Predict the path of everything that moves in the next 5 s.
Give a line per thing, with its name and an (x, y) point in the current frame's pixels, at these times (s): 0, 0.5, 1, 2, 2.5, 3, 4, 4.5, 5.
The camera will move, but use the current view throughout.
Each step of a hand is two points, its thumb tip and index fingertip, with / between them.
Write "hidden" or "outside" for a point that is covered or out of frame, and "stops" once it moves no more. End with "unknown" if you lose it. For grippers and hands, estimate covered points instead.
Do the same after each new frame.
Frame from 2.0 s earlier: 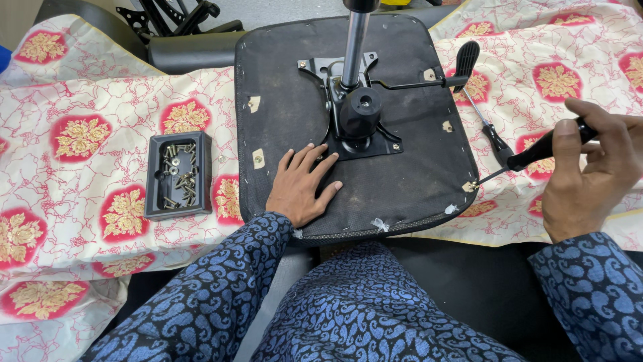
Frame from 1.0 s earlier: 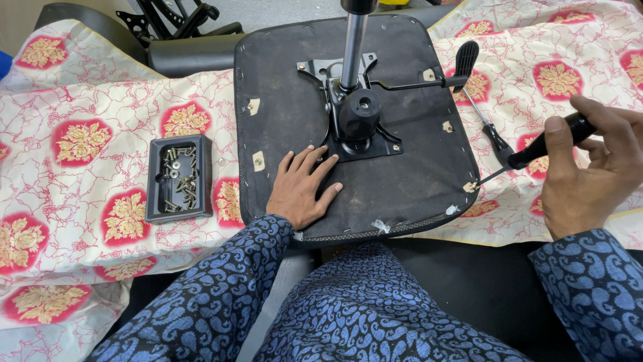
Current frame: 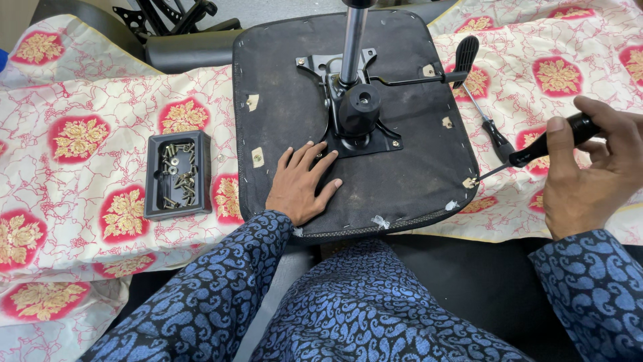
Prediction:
right hand: (558, 124)/(577, 106) (559, 124)/(578, 103) (565, 129)/(584, 100) (591, 131)/(603, 86) (582, 130)/(587, 96) (567, 128)/(572, 109) (562, 129)/(568, 112) (577, 132)/(587, 90) (572, 133)/(577, 99)

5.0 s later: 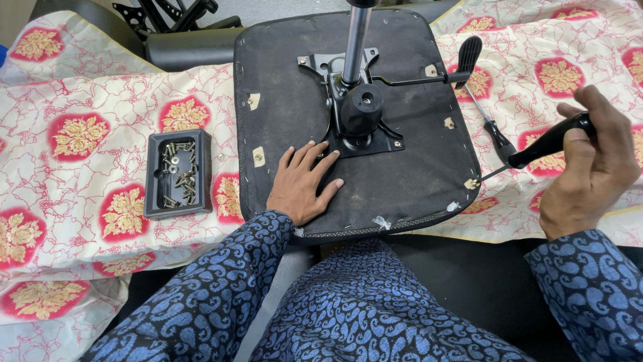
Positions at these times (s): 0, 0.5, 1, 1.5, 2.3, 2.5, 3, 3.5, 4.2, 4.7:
right hand: (576, 135)/(581, 101) (570, 128)/(579, 103) (557, 125)/(573, 105) (560, 131)/(576, 104) (558, 129)/(570, 114) (573, 135)/(581, 101) (563, 127)/(570, 108) (557, 129)/(566, 113) (567, 129)/(569, 113) (553, 125)/(567, 113)

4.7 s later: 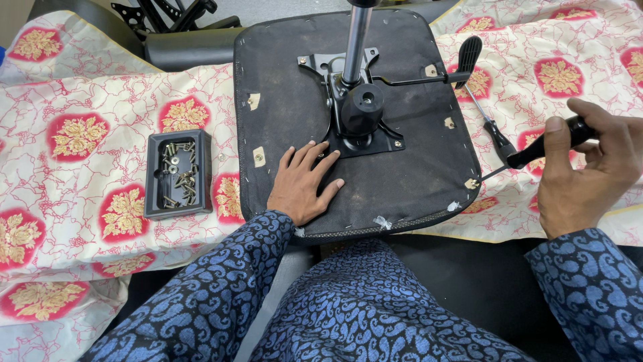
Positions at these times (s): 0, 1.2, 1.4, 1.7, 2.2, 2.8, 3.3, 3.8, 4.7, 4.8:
black-handled screwdriver: (537, 149) (543, 144) (545, 143) (542, 143) (553, 145) (543, 147) stops
left hand: (340, 183)/(335, 152) (432, 247)/(479, 193) (432, 247)/(477, 197) unknown
right hand: (555, 125)/(570, 113) (567, 121)/(581, 94) (570, 126)/(584, 90) (556, 119)/(575, 102) (586, 131)/(603, 94) (580, 131)/(588, 92) (581, 131)/(582, 104) (575, 125)/(578, 104) (560, 123)/(568, 111) (559, 122)/(565, 114)

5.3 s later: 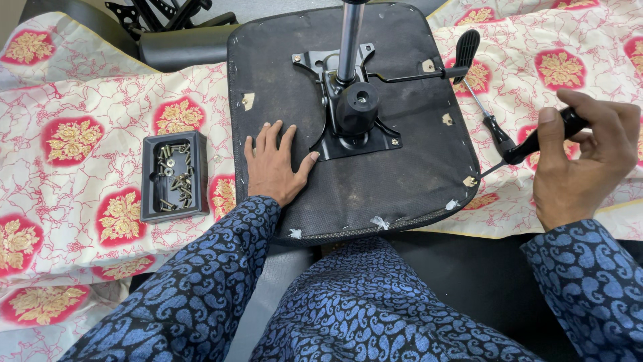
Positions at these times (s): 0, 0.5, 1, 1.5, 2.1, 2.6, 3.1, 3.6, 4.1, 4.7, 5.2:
right hand: (547, 113)/(559, 98) (565, 119)/(577, 80) (572, 122)/(566, 84) (571, 113)/(566, 90) (574, 118)/(583, 77) (545, 115)/(557, 104) (554, 117)/(565, 95) (563, 122)/(572, 86) (567, 122)/(572, 86) (571, 119)/(576, 82) (555, 118)/(562, 105)

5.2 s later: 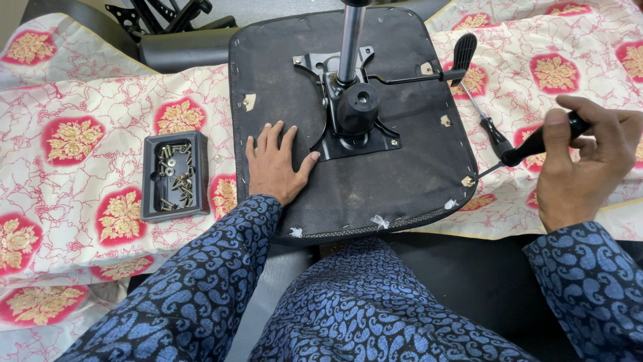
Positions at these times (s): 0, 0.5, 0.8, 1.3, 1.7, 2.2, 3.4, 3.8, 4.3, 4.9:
right hand: (555, 117)/(562, 105) (549, 117)/(563, 104) (572, 130)/(576, 90) (567, 127)/(572, 89) (541, 122)/(557, 106) (536, 124)/(552, 105) (562, 126)/(567, 97) (554, 123)/(560, 104) (544, 124)/(559, 103) (531, 123)/(555, 97)

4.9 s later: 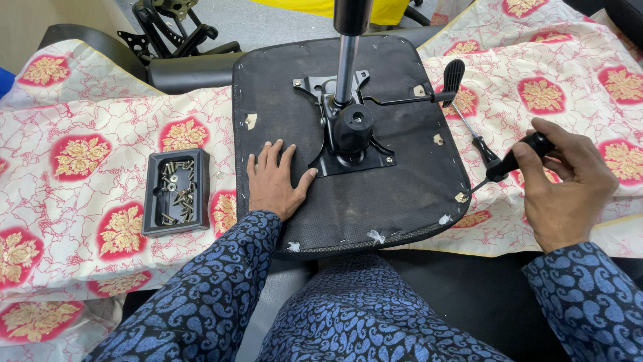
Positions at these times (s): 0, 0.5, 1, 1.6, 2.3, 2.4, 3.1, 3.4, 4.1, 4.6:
black-handled screwdriver: (510, 161) (436, 119) (381, 170) (382, 168) (384, 168) (384, 168) (379, 166) stops
small metal screw: hidden hidden hidden hidden hidden hidden (272, 131) (369, 154) (440, 141) (439, 138)
left hand: (314, 173)/(291, 146) (311, 171)/(288, 144) (275, 154)/(257, 139) (167, 170)/(160, 167) (174, 172)/(165, 171) (173, 171)/(162, 170) (263, 139)/(261, 139) (358, 157)/(358, 153) (322, 167)/(311, 149) (316, 172)/(296, 148)
right hand: (516, 146)/(536, 122) (450, 135)/(475, 127) (376, 192)/(389, 174) (377, 188)/(392, 165) (378, 188)/(392, 165) (379, 187)/(391, 165) (395, 164)/(401, 159) (381, 158)/(382, 142) (442, 144)/(444, 133) (444, 138)/(446, 129)

